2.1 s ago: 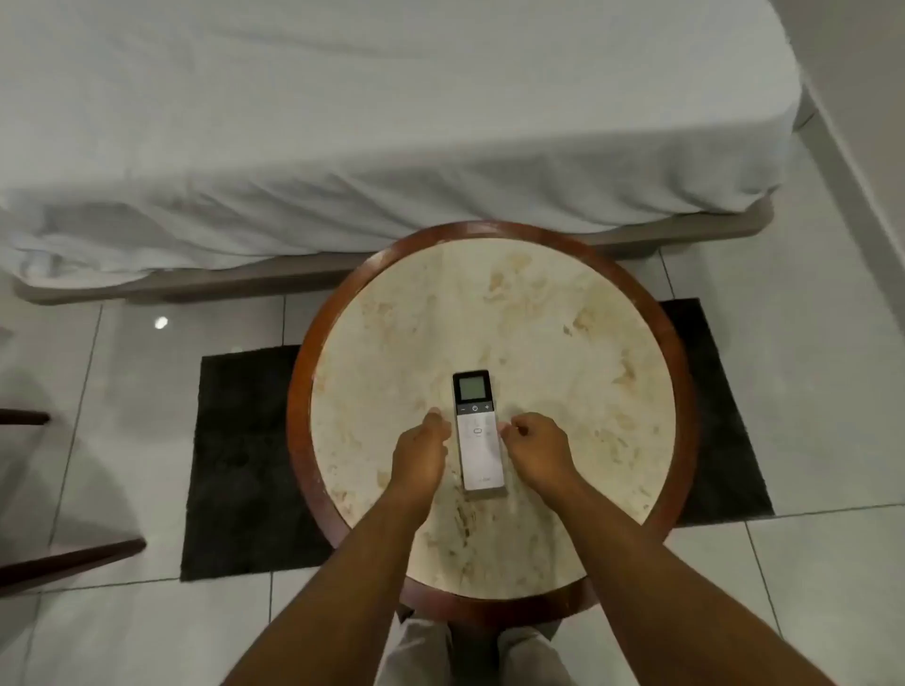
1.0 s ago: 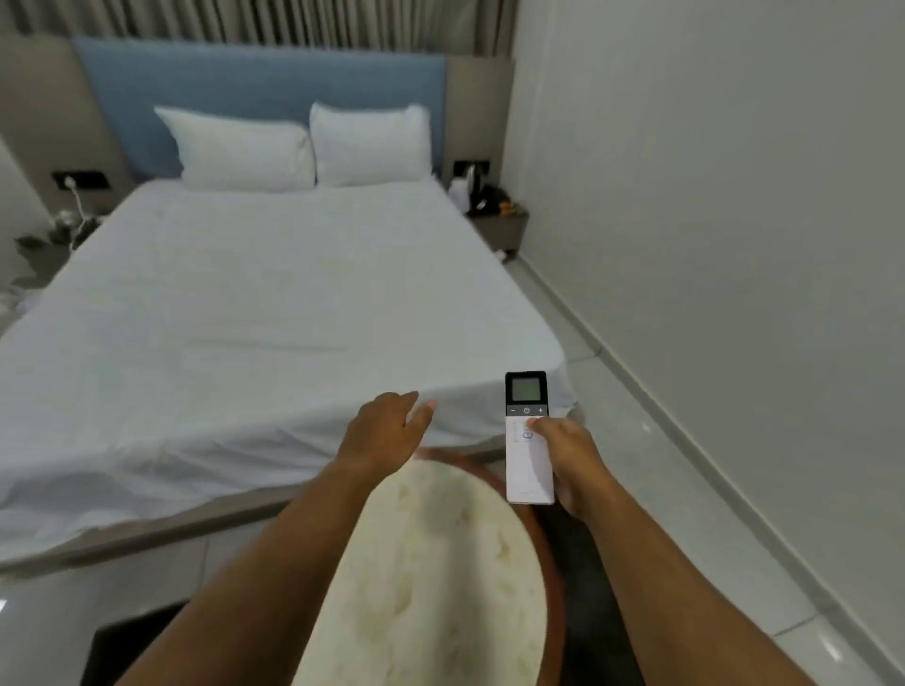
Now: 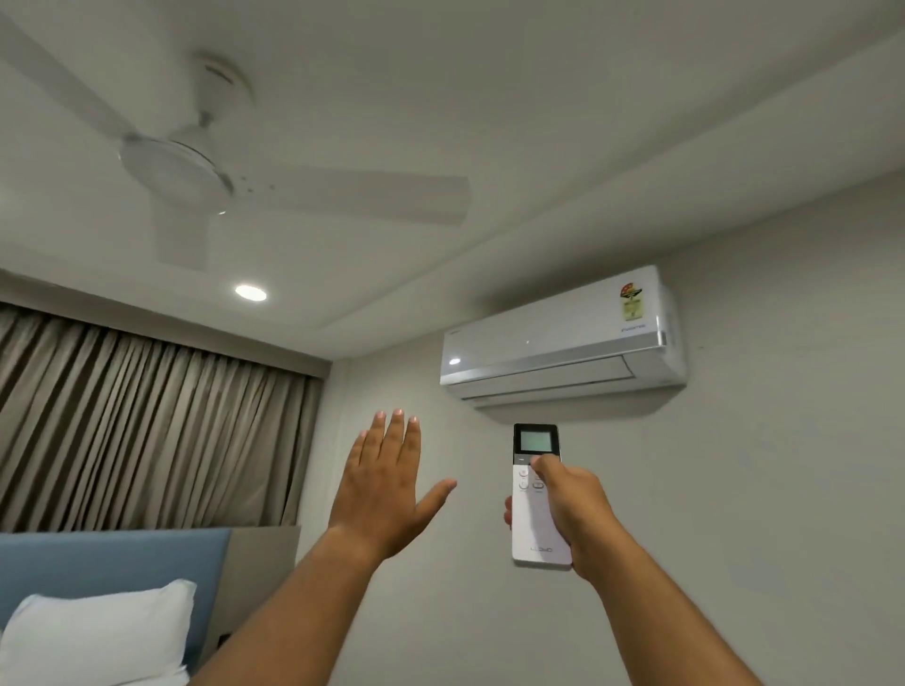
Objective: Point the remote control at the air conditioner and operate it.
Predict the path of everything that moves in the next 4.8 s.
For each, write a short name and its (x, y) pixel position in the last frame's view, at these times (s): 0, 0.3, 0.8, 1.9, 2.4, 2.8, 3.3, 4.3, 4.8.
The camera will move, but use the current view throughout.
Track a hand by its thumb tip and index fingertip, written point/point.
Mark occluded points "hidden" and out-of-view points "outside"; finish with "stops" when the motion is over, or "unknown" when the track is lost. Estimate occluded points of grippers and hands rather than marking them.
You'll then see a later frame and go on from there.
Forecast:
white and black remote control: (539, 495) (565, 482) (572, 475) (573, 465) (568, 464) (570, 467) (565, 466) (581, 476) (580, 476)
left hand: (452, 479)/(412, 410) (480, 471)/(438, 399) (493, 462)/(447, 392) (486, 450)/(437, 384) (474, 456)/(424, 388) (472, 457)/(423, 390) (472, 459)/(424, 391) (484, 465)/(438, 397) (483, 463)/(434, 394)
right hand: (538, 469)/(527, 485) (561, 457)/(553, 472) (568, 446)/(562, 463) (566, 450)/(557, 451) (566, 452)/(554, 454) (564, 453)/(555, 455) (561, 454)/(552, 454) (577, 465)/(571, 465) (576, 466)/(570, 467)

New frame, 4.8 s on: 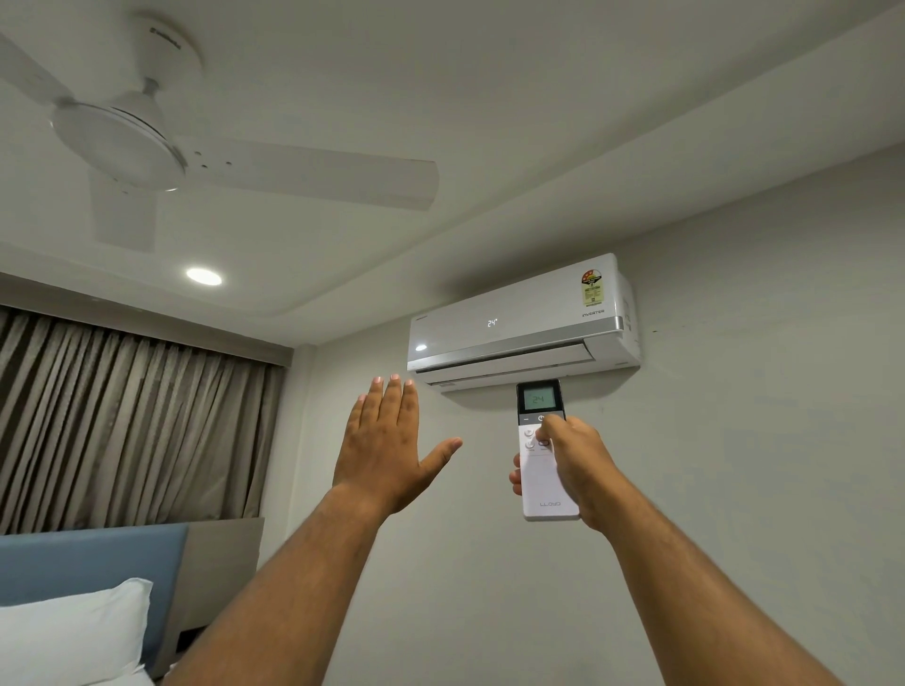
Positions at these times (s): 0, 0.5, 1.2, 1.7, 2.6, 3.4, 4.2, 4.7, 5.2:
left hand: (455, 438)/(406, 375) (447, 432)/(398, 369) (442, 433)/(392, 369) (439, 432)/(391, 369) (439, 440)/(392, 374) stops

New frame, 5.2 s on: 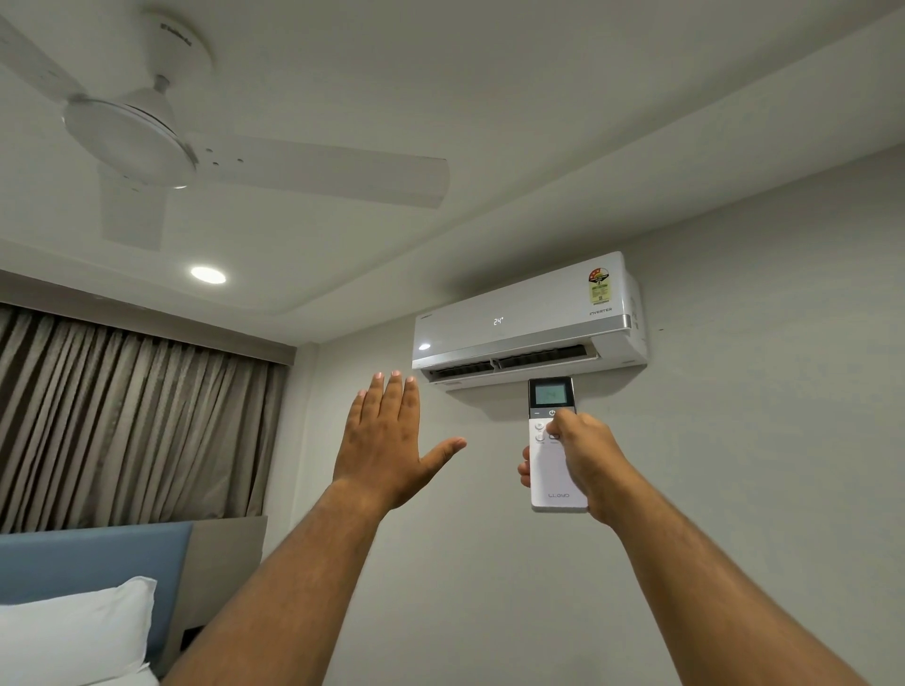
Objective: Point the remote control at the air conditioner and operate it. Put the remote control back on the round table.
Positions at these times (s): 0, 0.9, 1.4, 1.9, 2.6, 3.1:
white and black remote control: (554, 444) (543, 452) (434, 471) (171, 584) outside hidden
left hand: (459, 440)/(407, 371) (453, 437)/(404, 386) (377, 444)/(376, 463) (136, 585)/(141, 588) outside unknown
right hand: (552, 432)/(544, 431) (554, 437)/(527, 451) (443, 453)/(424, 466) (196, 552)/(166, 571) outside unknown

